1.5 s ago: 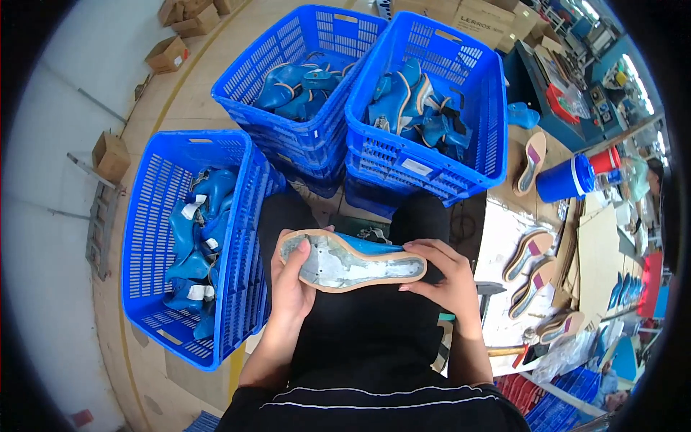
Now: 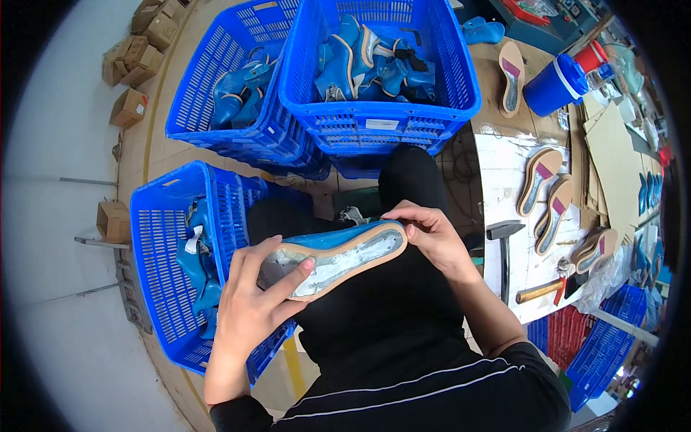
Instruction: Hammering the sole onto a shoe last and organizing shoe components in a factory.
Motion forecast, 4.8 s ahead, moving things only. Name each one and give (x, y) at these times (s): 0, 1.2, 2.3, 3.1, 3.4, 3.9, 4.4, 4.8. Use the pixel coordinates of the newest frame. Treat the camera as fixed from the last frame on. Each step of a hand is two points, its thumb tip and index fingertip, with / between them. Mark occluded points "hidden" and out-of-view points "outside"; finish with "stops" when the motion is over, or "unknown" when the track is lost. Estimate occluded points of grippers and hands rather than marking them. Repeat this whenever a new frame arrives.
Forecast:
tan-edged sole with grey underside: (333, 264) (340, 265) (343, 257) (350, 251) stops
black hammer: (504, 254) (504, 254) (502, 257) (467, 266) (447, 265) (457, 240) (452, 236) (456, 232)
left hand: (305, 299)/(314, 265) (329, 299)/(326, 267) (316, 277)/(343, 267) (319, 276)/(344, 265) (322, 275)/(345, 264) (322, 277)/(346, 266) (320, 277)/(343, 264) (314, 273)/(334, 256)
right hand: (405, 231)/(384, 217) (398, 247)/(378, 218) (499, 259)/(499, 256) (452, 296)/(459, 275) (447, 288)/(453, 279) (457, 269)/(464, 264) (450, 269)/(467, 254) (444, 259)/(451, 252)

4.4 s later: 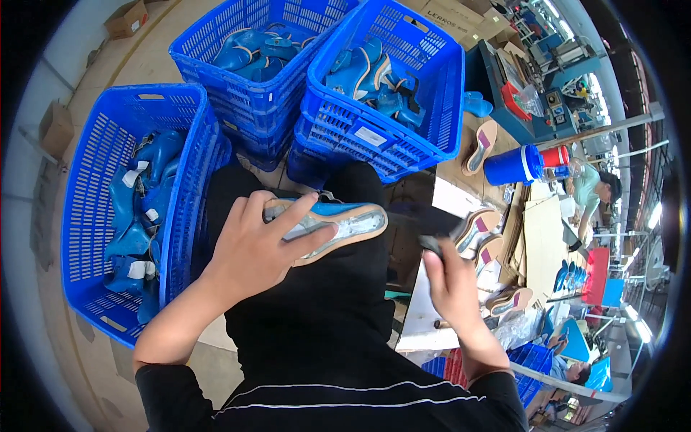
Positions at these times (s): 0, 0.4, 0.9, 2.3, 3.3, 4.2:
blue shoe last: (327, 210) (330, 207) (331, 200) (324, 212) (362, 160) (393, 99)
tan-edged sole with grey underside: (327, 229) (328, 230) (324, 222) (314, 236) (315, 151) (387, 85)
black hammer: (429, 234) (428, 234) (406, 249) (442, 286) stops
left hand: (293, 241)/(334, 230) (292, 234)/(330, 219) (282, 203)/(302, 170) (251, 238)/(257, 200) (217, 204)/(179, 167) (143, 212)/(114, 201)
right hand: (424, 259)/(436, 252) (415, 253)/(418, 251) (410, 269)/(413, 277) (363, 247)/(372, 213) (407, 184)/(396, 149) (355, 258)/(358, 228)

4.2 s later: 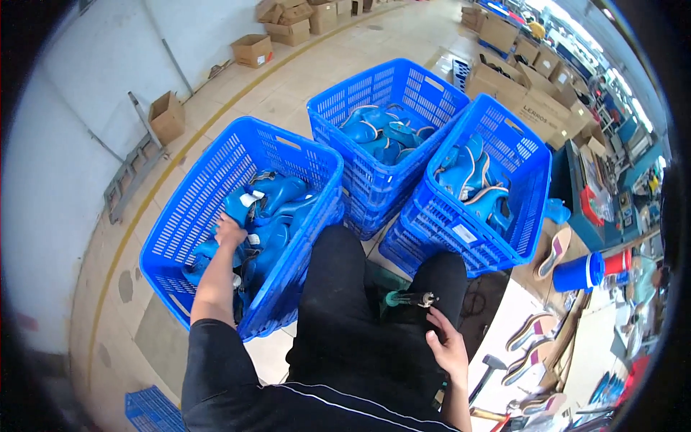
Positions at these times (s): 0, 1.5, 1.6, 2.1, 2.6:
blue shoe last with white label: (239, 206) (235, 234) (236, 234) (357, 300) (297, 339)
left hand: (244, 234)/(219, 212) (250, 271)/(220, 239) (250, 274)/(216, 240) (322, 310)/(338, 275) (304, 373)/(281, 340)
right hand: (427, 332)/(435, 309) (410, 305)/(415, 292) (413, 301)/(417, 290) (410, 309)/(415, 295) (440, 288)/(449, 269)

